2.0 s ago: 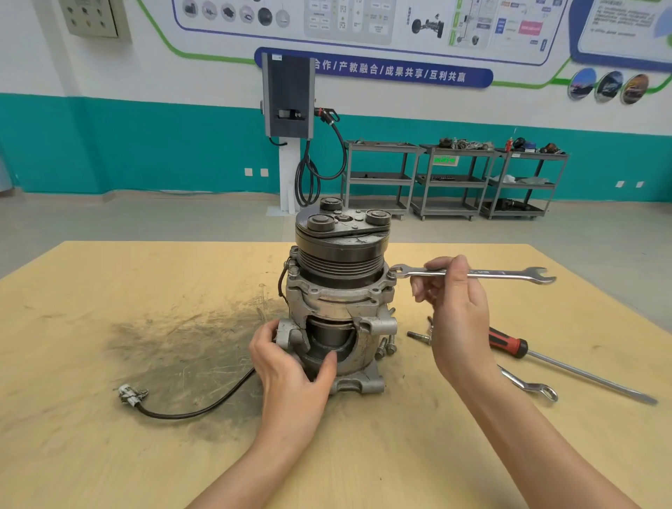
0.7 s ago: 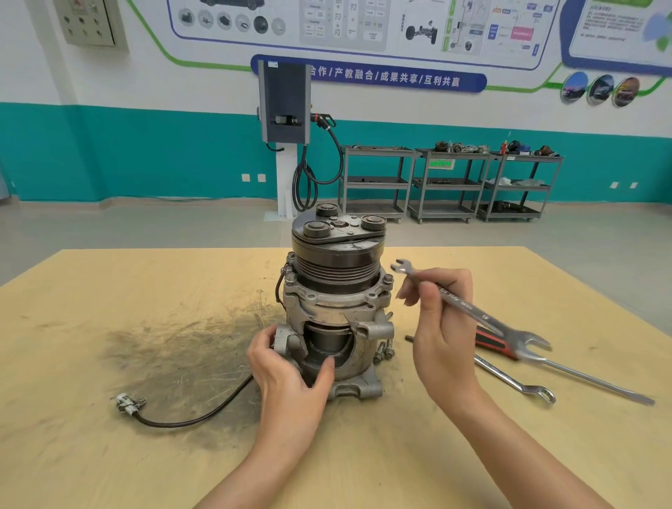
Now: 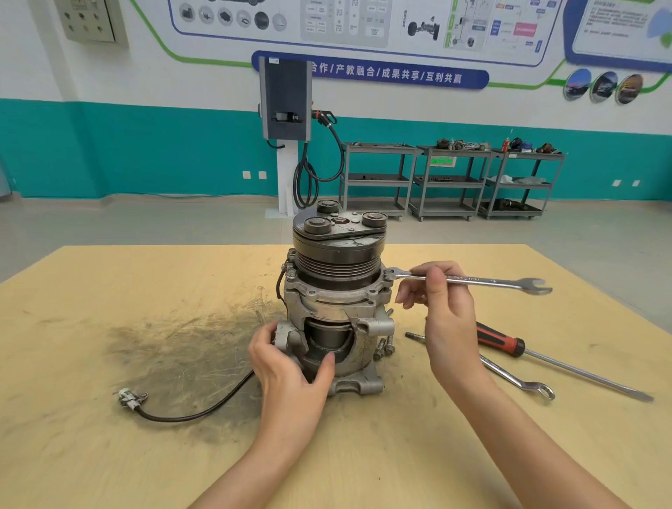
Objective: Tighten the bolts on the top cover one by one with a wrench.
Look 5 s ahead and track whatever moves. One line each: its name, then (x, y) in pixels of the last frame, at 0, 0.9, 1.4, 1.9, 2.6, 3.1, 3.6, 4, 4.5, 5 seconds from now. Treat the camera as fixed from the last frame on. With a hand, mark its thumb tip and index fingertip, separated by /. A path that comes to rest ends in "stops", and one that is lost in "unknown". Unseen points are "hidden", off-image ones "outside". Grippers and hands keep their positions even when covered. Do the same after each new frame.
silver open-end wrench: (467, 280) (469, 287) (446, 283) (460, 308) (467, 278) (444, 268) (464, 290) (458, 278) (428, 263) (458, 281)
right hand: (430, 263)/(413, 275) (438, 262)/(405, 276) (429, 264)/(413, 271) (416, 284)/(421, 290) (449, 262)/(423, 271) (432, 256)/(414, 266) (443, 271)/(420, 277) (440, 261)/(415, 271) (418, 251)/(407, 260) (440, 265)/(417, 274)

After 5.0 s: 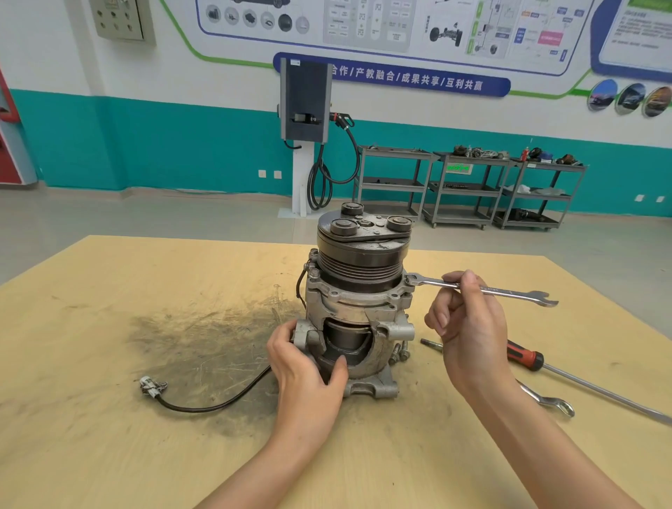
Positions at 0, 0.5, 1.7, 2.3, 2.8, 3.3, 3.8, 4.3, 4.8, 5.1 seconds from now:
silver open-end wrench: (481, 290) (464, 280) (413, 311) (406, 289) (410, 273) (457, 303) (462, 328) (448, 315) (410, 270) (414, 283)
metal compressor with pulley and cable: (358, 302) (358, 302) (355, 302) (334, 300) (337, 298) (329, 300) stops
small steel flange bolt: (448, 330) (448, 330) (448, 330) (448, 330) (448, 330) (448, 330) (448, 327) (434, 316) hidden hidden
left hand: (341, 358)/(294, 319) (340, 359)/(294, 319) (328, 240)/(347, 259) (286, 259)/(307, 254) (287, 260)/(287, 250) (265, 284)/(246, 264) (319, 341)/(279, 294) (388, 348)/(286, 290) (379, 344)/(287, 294) (363, 351)/(290, 289)
right hand: (462, 272)/(439, 280) (452, 264)/(436, 275) (388, 285)/(411, 294) (380, 265)/(377, 274) (378, 246)/(380, 266) (433, 280)/(427, 292) (441, 323)/(452, 323) (441, 312)/(441, 313) (398, 258)/(387, 266) (407, 270)/(391, 281)

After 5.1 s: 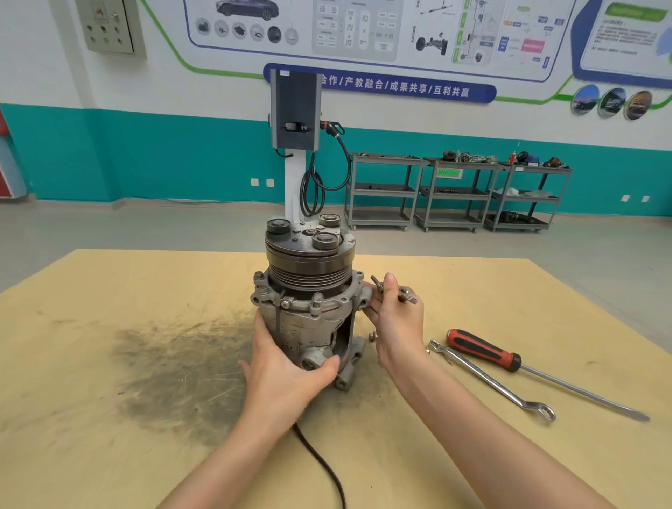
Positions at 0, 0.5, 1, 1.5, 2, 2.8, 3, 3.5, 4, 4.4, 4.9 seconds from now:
silver open-end wrench: (394, 290) (412, 334) (384, 289) (373, 297) (372, 302) (374, 314) (371, 315) (371, 315) stops
left hand: (343, 358)/(272, 299) (277, 368)/(285, 303) (322, 357)/(240, 288) (304, 348)/(239, 300) (304, 347)/(241, 298) (301, 347)/(243, 297) stops
right hand: (387, 277)/(372, 288) (395, 306)/(384, 324) (350, 278)/(353, 288) (331, 286)/(343, 290) (330, 290)/(346, 297) (337, 297)/(339, 297) (333, 298)/(339, 291) (339, 295)/(332, 294) (330, 297)/(338, 294) (340, 294)/(338, 297) (332, 295)/(342, 293)

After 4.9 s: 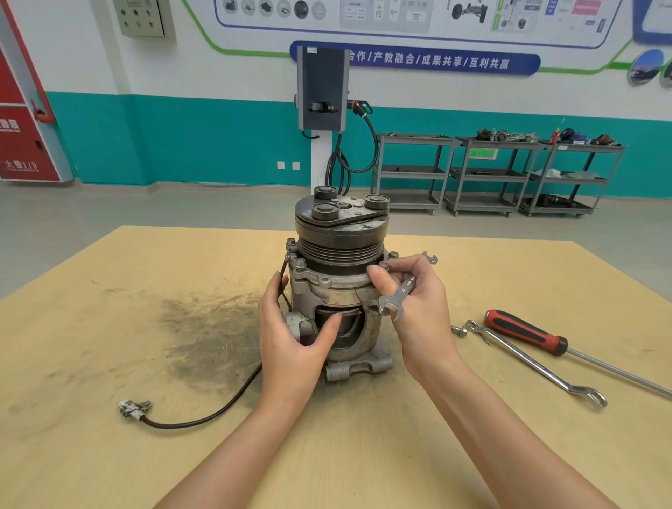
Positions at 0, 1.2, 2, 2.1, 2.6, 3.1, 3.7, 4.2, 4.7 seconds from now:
silver open-end wrench: (407, 284) (482, 271) (427, 243) (424, 242) (429, 241) (438, 250) (431, 306) (415, 309) (438, 305)
small steel flange bolt: (384, 267) (383, 268) (388, 263) (389, 262) (390, 261) (385, 265) (377, 268) (371, 265) (376, 268)
right hand: (371, 267)/(381, 265) (503, 236)/(438, 235) (429, 219)/(412, 242) (421, 222)/(409, 241) (418, 237)/(403, 235) (427, 243)/(412, 238) (399, 277)/(398, 280) (383, 278)/(381, 274) (402, 280)/(396, 283)

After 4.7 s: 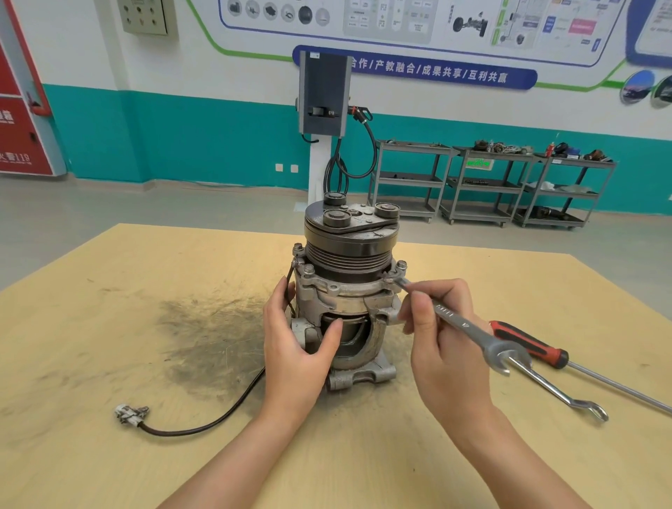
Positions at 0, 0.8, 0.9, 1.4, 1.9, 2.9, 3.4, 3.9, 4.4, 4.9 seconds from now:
silver open-end wrench: (452, 317) (478, 288) (480, 288) (460, 282) (471, 286) (480, 281) (466, 275) (480, 286) (482, 290) (513, 283)
right hand: (415, 291)/(408, 293) (452, 270)/(424, 278) (452, 267)/(423, 277) (446, 263)/(421, 272) (451, 267)/(422, 275) (449, 270)/(424, 276) (444, 263)/(418, 272) (441, 275)/(419, 278) (438, 284)/(420, 280) (489, 276)/(489, 321)

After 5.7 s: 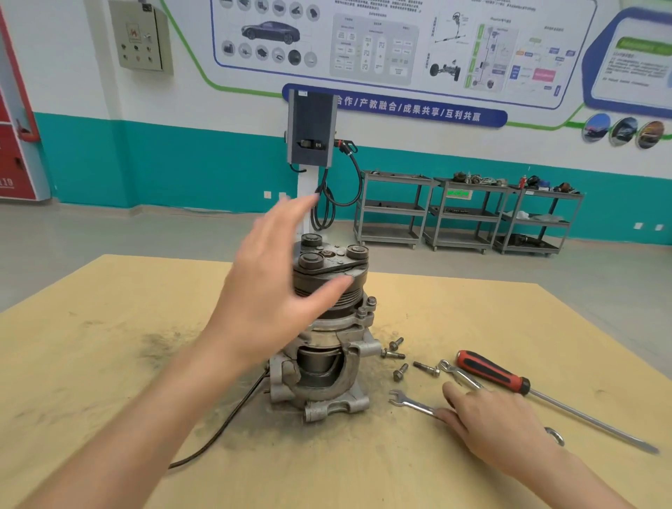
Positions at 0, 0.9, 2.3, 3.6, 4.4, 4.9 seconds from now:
silver open-end wrench: (439, 414) (455, 428) stops
metal compressor with pulley and cable: (326, 330) (312, 332) (309, 343) (303, 347) (305, 342) (300, 340)
left hand: (353, 275)/(320, 192) (363, 278)/(360, 266) (357, 293)/(358, 239) (357, 281)/(339, 249) (357, 275)/(339, 248) (353, 290)/(344, 252)
right hand: (429, 402)/(452, 399) (304, 402)/(348, 336) (340, 409)/(359, 335) (322, 464)/(316, 429) (319, 430)/(354, 336) (310, 416)/(334, 341)

